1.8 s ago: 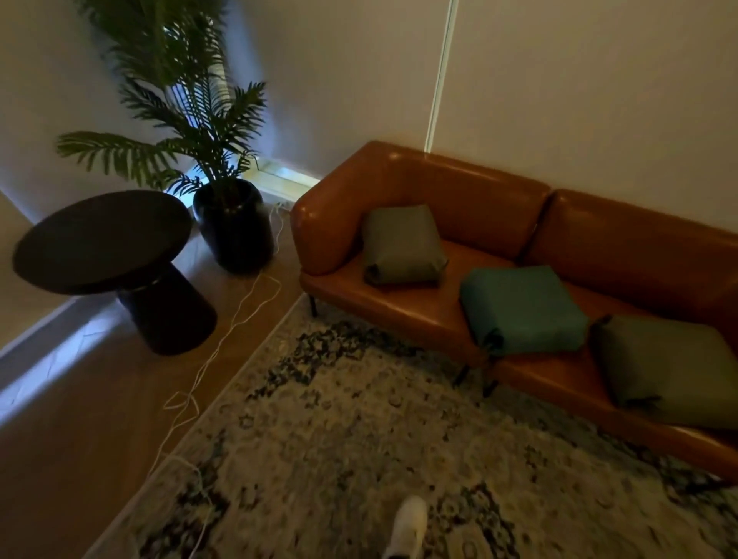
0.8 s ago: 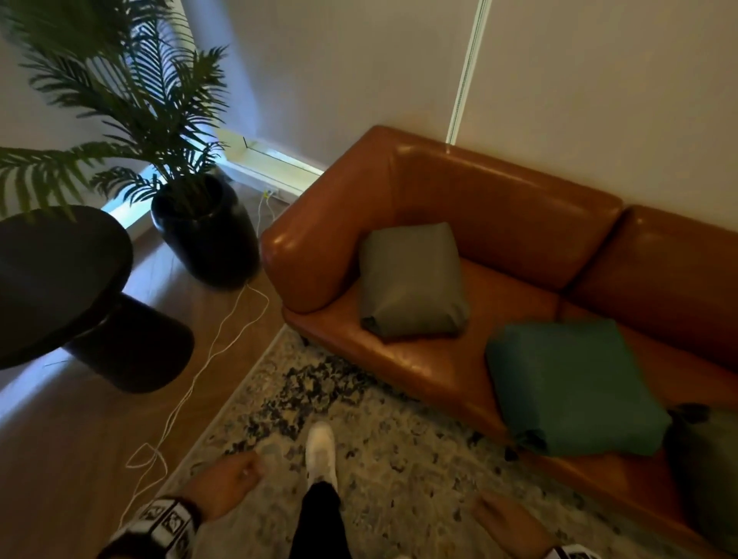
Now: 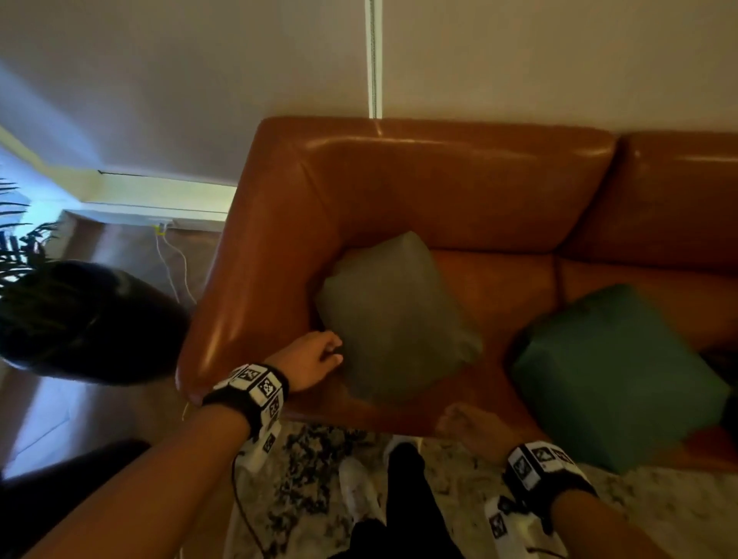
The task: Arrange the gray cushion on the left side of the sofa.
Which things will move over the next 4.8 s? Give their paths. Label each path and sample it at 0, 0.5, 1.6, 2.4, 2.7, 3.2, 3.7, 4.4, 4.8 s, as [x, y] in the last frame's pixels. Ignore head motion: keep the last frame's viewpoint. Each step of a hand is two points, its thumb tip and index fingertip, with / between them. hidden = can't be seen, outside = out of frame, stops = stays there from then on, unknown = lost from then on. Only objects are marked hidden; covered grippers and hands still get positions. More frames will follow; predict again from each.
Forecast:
gray square cushion: [395, 317] [402, 316] [395, 358] [399, 367] [398, 370] [395, 374] [397, 377] [396, 375] [399, 368]
left hand: [339, 356]/[340, 346] [368, 274]/[361, 257] [349, 314]/[326, 331] [355, 308]/[344, 316] [348, 300]/[331, 307] [338, 320]/[315, 299] [325, 317]/[309, 303] [323, 299]/[313, 310] [335, 296]/[318, 296]
right hand: [427, 419]/[443, 418] [443, 341]/[451, 358] [448, 304]/[476, 321] [443, 309]/[446, 313] [445, 294]/[448, 312] [456, 317]/[473, 295] [465, 314]/[483, 306] [477, 313]/[484, 310] [471, 294]/[496, 299]

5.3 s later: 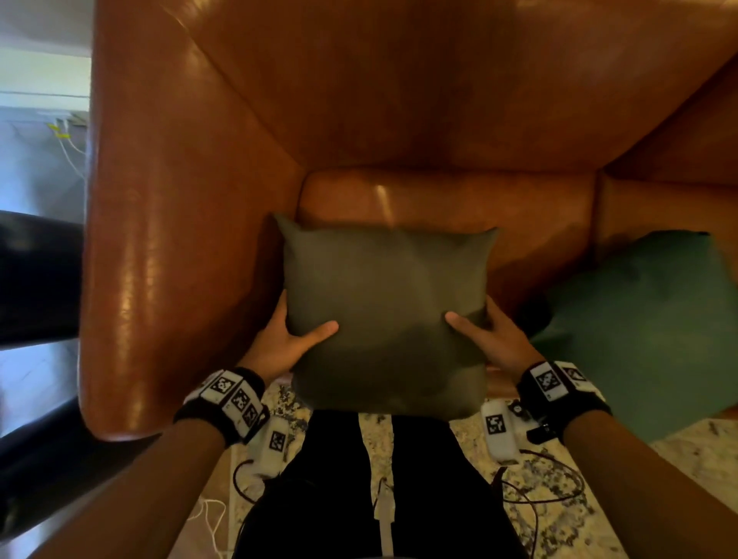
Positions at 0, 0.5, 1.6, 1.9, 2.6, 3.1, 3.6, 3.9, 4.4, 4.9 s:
gray square cushion: [386, 317] [388, 263] [391, 264] [391, 264] [390, 263] [391, 266] stops
left hand: [336, 322]/[302, 280] [292, 283]/[295, 310] [314, 338]/[320, 339] [310, 331]/[314, 334] [304, 334]/[302, 343] [303, 339]/[305, 342] [295, 341]/[300, 339] [274, 329]/[263, 329] [290, 324]/[297, 315] [275, 308]/[278, 326]
right hand: [446, 312]/[461, 290] [497, 303]/[482, 335] [462, 320]/[470, 339] [471, 331]/[473, 331] [467, 332]/[470, 345] [488, 320]/[478, 341] [470, 357]/[470, 361] [479, 355]/[483, 366] [485, 369]/[485, 363] [488, 353]/[490, 354]

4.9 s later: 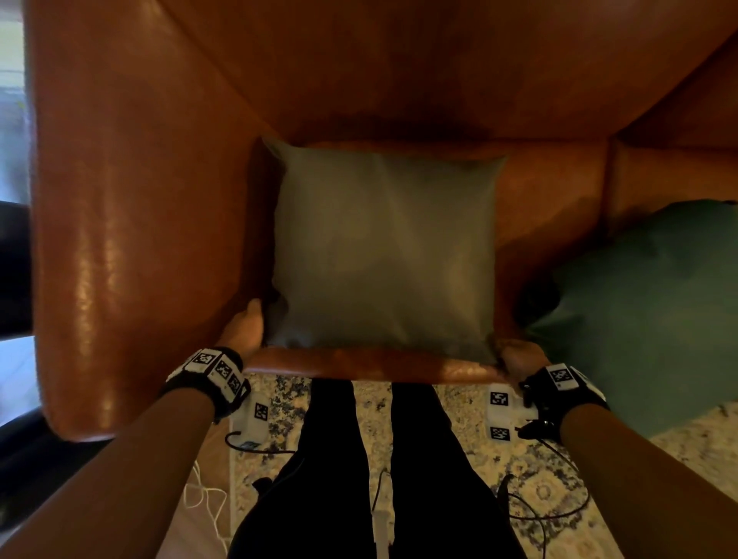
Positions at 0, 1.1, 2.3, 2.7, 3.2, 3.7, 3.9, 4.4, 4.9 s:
gray square cushion: [384, 251] [386, 267] [384, 276] [386, 277] [388, 280] [404, 322] [401, 320] stops
left hand: [258, 294]/[264, 314] [279, 346]/[282, 347] [273, 349]/[282, 352] [268, 364]/[272, 361] [286, 276]/[282, 280] [328, 315]/[293, 291] [383, 286]/[366, 243] [376, 302]/[375, 259] [338, 301]/[309, 261]
right hand: [490, 338]/[493, 339] [504, 354]/[497, 349] [504, 341]/[511, 337] [462, 294]/[491, 279] [448, 280]/[489, 241] [435, 312]/[468, 252] [398, 303]/[416, 258] [408, 306]/[424, 263] [404, 302]/[420, 259]

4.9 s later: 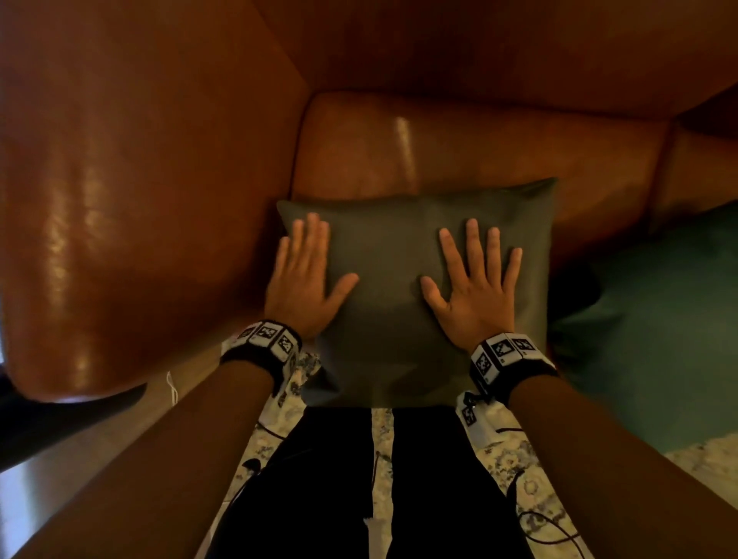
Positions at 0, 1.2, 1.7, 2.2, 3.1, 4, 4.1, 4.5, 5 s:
gray square cushion: [420, 297] [421, 291] [418, 290] [422, 296] [424, 296] [428, 311] [431, 300] [465, 153] [422, 306]
left hand: [353, 272]/[323, 225] [414, 282]/[396, 230] [418, 277]/[402, 225] [420, 286]/[406, 233] [334, 373]/[291, 346] [331, 261]/[310, 252] [334, 241]/[316, 245] [123, 147]/[267, 146] [336, 280]/[313, 255]
right hand: [426, 280]/[449, 234] [479, 208]/[508, 174] [545, 362]/[581, 356] [476, 345]/[509, 309] [426, 282]/[446, 239] [532, 244]/[545, 255] [541, 230]/[546, 237] outside/[662, 153] [503, 313]/[528, 293]

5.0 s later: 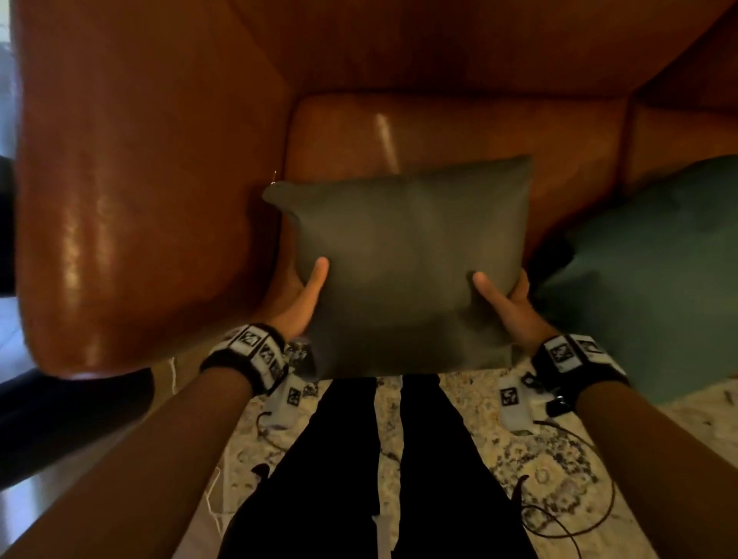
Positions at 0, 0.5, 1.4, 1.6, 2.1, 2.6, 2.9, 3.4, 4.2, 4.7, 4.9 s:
gray square cushion: [407, 272] [404, 292] [408, 288] [408, 288] [408, 289] [406, 287] [401, 285] [407, 280] [405, 279] [402, 286] [403, 285]
left hand: [324, 247]/[304, 236] [346, 265]/[304, 230] [330, 190]/[305, 168] [355, 271]/[343, 223] [410, 289]/[385, 243] [400, 289]/[378, 243] [398, 276]/[377, 230] [397, 272]/[376, 227] [397, 271]/[376, 227] [349, 263]/[317, 226] [368, 315]/[344, 273]
right hand: [480, 267]/[507, 259] [452, 279]/[471, 233] [418, 278]/[440, 240] [421, 279]/[441, 241] [440, 259]/[443, 229] [441, 230]/[440, 188] [456, 202]/[485, 175] [469, 313]/[497, 279] [528, 333]/[546, 310] [393, 268]/[407, 224] [403, 262]/[414, 222]

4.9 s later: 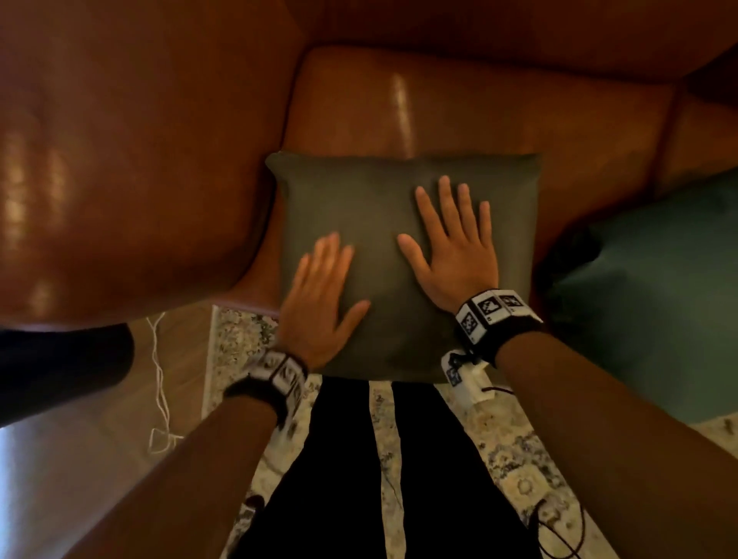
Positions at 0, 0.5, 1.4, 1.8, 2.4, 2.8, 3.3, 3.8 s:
gray square cushion: [404, 265] [408, 262] [412, 272] [428, 239] [377, 194] [412, 112] outside outside
left hand: [361, 294]/[339, 245] [339, 333]/[309, 284] [330, 356]/[317, 332] [253, 334]/[257, 309] [258, 197]/[237, 182] [309, 137]/[266, 86] [337, 56]/outside [347, 40]/outside
right hand: [407, 238]/[423, 194] [409, 222]/[422, 181] [530, 327]/[510, 344] [621, 292]/[609, 315] [537, 157]/[503, 161] [520, 151]/[565, 88] [480, 96]/[568, 10] [472, 82]/[566, 12]

